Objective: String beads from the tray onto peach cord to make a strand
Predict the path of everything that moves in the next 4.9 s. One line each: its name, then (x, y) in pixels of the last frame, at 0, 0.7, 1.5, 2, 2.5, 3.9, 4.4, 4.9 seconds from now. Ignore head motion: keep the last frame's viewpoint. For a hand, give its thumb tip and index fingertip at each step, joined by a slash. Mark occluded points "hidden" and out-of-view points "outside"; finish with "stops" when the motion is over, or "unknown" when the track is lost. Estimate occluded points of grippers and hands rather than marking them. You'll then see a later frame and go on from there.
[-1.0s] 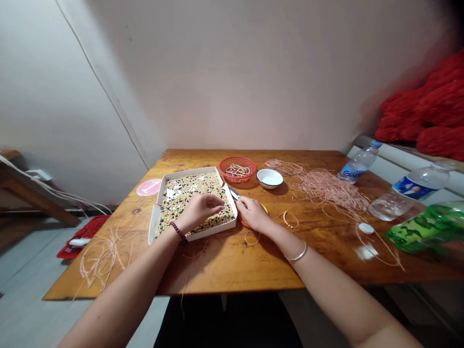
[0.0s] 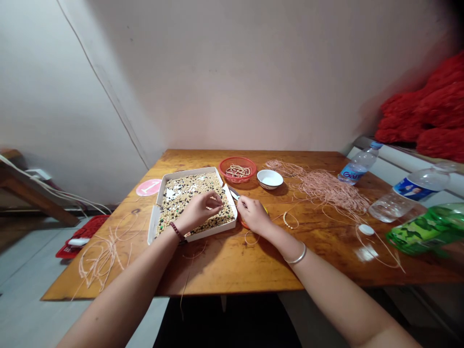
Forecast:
left hand: (224, 209)/(221, 206) (221, 210)/(224, 204) (215, 210)/(214, 212) (215, 214)/(213, 217) (222, 203)/(220, 209) (216, 200)/(216, 205) (214, 217)/(214, 221) (225, 208)/(221, 208)

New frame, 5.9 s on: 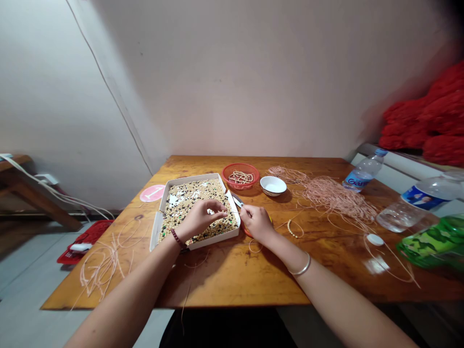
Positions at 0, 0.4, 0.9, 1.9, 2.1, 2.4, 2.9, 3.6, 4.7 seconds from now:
right hand: (241, 210)/(245, 221) (241, 210)/(246, 222) (241, 210)/(246, 221) (231, 216)/(232, 220) (234, 214)/(240, 218) (236, 215)/(242, 218) (237, 218)/(242, 220) (230, 220)/(231, 221) (234, 216)/(238, 218)

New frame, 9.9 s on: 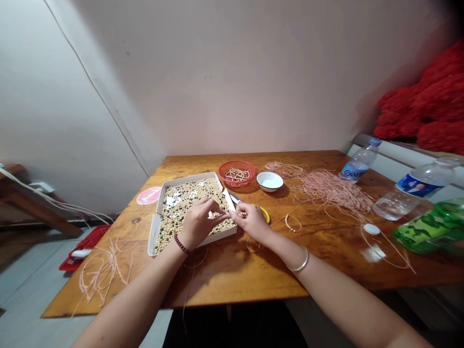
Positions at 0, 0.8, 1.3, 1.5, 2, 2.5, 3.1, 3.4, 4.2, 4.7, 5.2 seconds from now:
left hand: (229, 216)/(220, 214) (229, 216)/(219, 211) (228, 216)/(219, 210) (228, 216)/(219, 210) (228, 215)/(219, 209) (228, 216)/(220, 210) (227, 216)/(220, 212) (227, 219)/(220, 215) (226, 216)/(228, 219) (206, 201)/(209, 201) (205, 215)/(206, 217)
right hand: (231, 213)/(242, 220) (230, 210)/(234, 215) (232, 212)/(235, 215) (233, 213)/(235, 215) (234, 213)/(236, 215) (234, 214)/(236, 216) (233, 217)/(235, 218) (233, 218)/(233, 219) (234, 201)/(229, 215) (230, 209)/(230, 215) (233, 208)/(234, 213)

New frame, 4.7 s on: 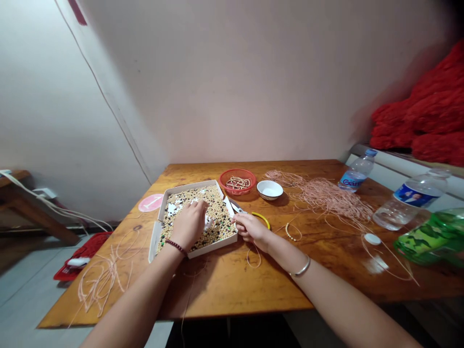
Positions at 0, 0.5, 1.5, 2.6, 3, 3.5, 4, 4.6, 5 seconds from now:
left hand: (208, 209)/(211, 208) (206, 222)/(208, 224) (224, 233)/(223, 233) (226, 230)/(225, 231) (226, 230)/(228, 231) (226, 225)/(228, 225) (227, 226)/(229, 217) (227, 224)/(229, 213) (227, 225)/(229, 212)

